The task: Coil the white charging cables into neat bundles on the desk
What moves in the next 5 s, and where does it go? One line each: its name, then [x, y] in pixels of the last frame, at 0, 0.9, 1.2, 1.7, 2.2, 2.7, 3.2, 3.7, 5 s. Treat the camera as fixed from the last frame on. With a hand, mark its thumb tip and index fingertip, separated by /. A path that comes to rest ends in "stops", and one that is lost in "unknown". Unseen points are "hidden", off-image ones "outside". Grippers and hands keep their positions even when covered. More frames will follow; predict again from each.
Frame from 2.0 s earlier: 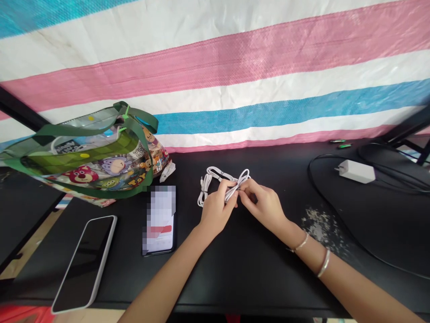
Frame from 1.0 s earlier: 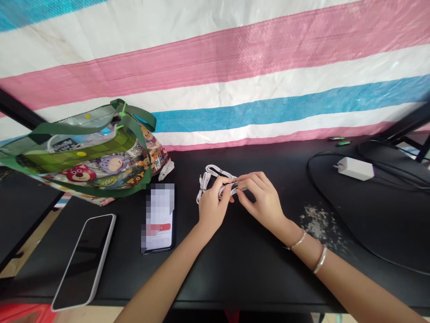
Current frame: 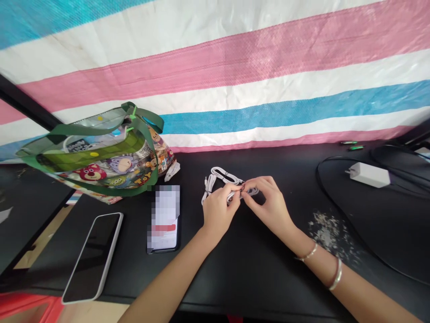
white charging cable: [242, 191] [241, 193] [245, 191] [244, 195] [243, 195] [238, 201] [239, 186] [251, 183] [247, 190]
left hand: [233, 193]/[239, 190] [235, 191]/[241, 194] [237, 192]/[245, 186] [239, 182]/[254, 194] [247, 190]/[249, 183] [236, 181]/[243, 179] [231, 186]/[236, 179] [250, 202]/[258, 196] [250, 205]/[253, 191]
right hand: [243, 190]/[241, 194] [242, 189]/[240, 194] [245, 185]/[243, 190] [243, 189]/[243, 193] [242, 194]/[242, 196] [236, 200]/[238, 204] [245, 184]/[243, 189] [254, 178]/[253, 181] [247, 184]/[245, 187]

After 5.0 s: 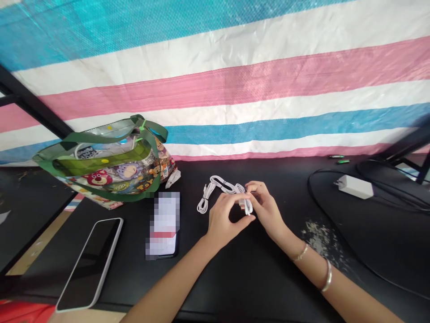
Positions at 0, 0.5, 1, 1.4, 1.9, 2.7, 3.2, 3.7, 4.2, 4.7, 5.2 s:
white charging cable: [245, 198] [243, 194] [243, 192] [245, 190] [245, 191] [240, 197] [237, 204] [247, 201] [253, 204] [253, 205] [247, 207]
left hand: [247, 212]/[250, 199] [246, 212]/[251, 200] [241, 212]/[240, 196] [236, 209]/[237, 207] [238, 212]/[239, 199] [244, 215]/[243, 199] [237, 197]/[234, 202] [244, 203]/[242, 201] [251, 198]/[244, 203] [263, 211]/[259, 205] [249, 199]/[256, 201]
right hand: [244, 192]/[242, 195] [246, 192]/[244, 194] [245, 190]/[245, 193] [250, 189]/[248, 193] [249, 191]/[246, 195] [245, 192]/[243, 197] [239, 200]/[241, 202] [248, 192]/[248, 196] [247, 193]/[248, 197] [243, 200]/[245, 204] [243, 201]/[244, 204]

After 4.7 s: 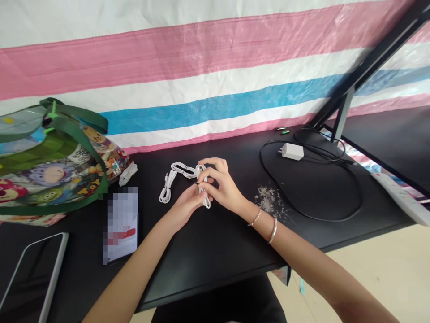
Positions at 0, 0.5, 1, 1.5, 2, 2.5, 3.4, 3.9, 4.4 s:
white charging cable: [204, 186] [176, 188] [169, 178] [171, 183] [173, 182] [170, 180] [192, 189] [188, 180] [188, 180]
left hand: [211, 189]/[213, 184] [198, 180]/[210, 181] [198, 183]/[198, 176] [197, 186]/[199, 180] [197, 186]/[199, 181] [193, 185]/[193, 178] [190, 190]/[195, 183] [171, 194]/[178, 187] [188, 181]/[189, 177]
right hand: [196, 182]/[198, 186] [194, 184]/[196, 186] [195, 180]/[197, 183] [200, 177]/[200, 180] [203, 176]/[202, 180] [205, 179]/[198, 170] [212, 174]/[201, 178] [203, 180]/[197, 182] [204, 178]/[198, 179]

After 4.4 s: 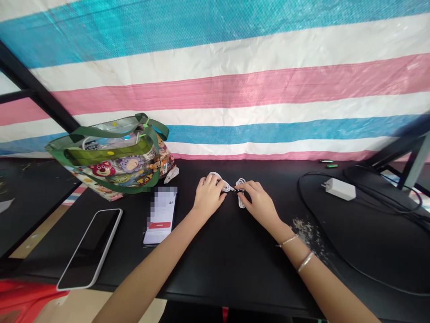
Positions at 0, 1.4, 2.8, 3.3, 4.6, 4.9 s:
white charging cable: [222, 183] [234, 190] [232, 194] [231, 195] [233, 198] [234, 199]
left hand: [223, 191]/[224, 188] [227, 191]/[230, 196] [229, 196]/[232, 200] [227, 196]/[230, 200] [233, 196]/[228, 202] [232, 199]/[228, 205]
right hand: [239, 192]/[233, 191] [234, 191]/[232, 198] [233, 196]/[236, 205] [234, 194]/[240, 207] [234, 198]/[235, 200] [234, 200]/[235, 204]

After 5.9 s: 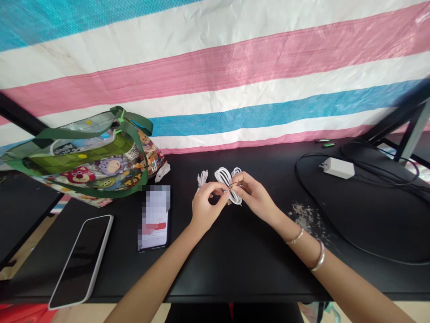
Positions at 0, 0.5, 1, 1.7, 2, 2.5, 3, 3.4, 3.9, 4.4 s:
white charging cable: [228, 187] [232, 184] [231, 186] [225, 190] [225, 190] [228, 199] [224, 184] [224, 188] [227, 187] [221, 187]
black twist tie: [231, 186] [240, 177] [240, 178] [252, 169] stops
left hand: [225, 192]/[227, 193] [225, 190]/[229, 193] [230, 194]/[233, 191] [222, 185]/[216, 190] [220, 187]/[219, 192] [225, 201]/[227, 210] [215, 185]/[217, 190] [221, 190]/[223, 195] [229, 194]/[232, 201] [218, 180]/[222, 169]
right hand: [228, 188]/[232, 187] [240, 176]/[238, 182] [237, 179]/[238, 183] [249, 170]/[250, 171] [248, 175]/[242, 177] [227, 195]/[222, 194] [232, 183]/[233, 184] [225, 193]/[229, 200] [227, 192]/[232, 196] [225, 191]/[232, 194]

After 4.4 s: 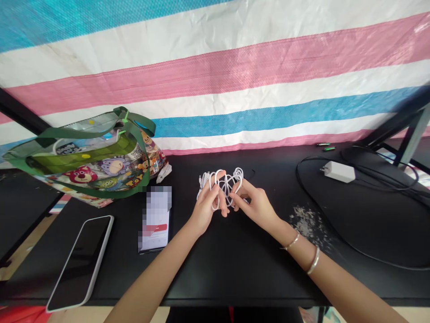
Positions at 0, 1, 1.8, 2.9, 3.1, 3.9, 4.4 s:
white charging cable: [224, 189] [232, 197] [234, 204] [229, 203] [232, 206] [235, 211] [235, 209]
left hand: [221, 182]/[225, 171] [233, 192]/[239, 186] [231, 192]/[238, 194] [217, 182]/[219, 184] [216, 181]/[218, 187] [231, 191]/[242, 194] [234, 192]/[239, 186]
right hand: [228, 193]/[234, 196] [229, 194]/[230, 200] [236, 192]/[230, 188] [233, 194]/[233, 198] [232, 194]/[230, 196] [231, 195]/[231, 196] [231, 194]/[231, 192]

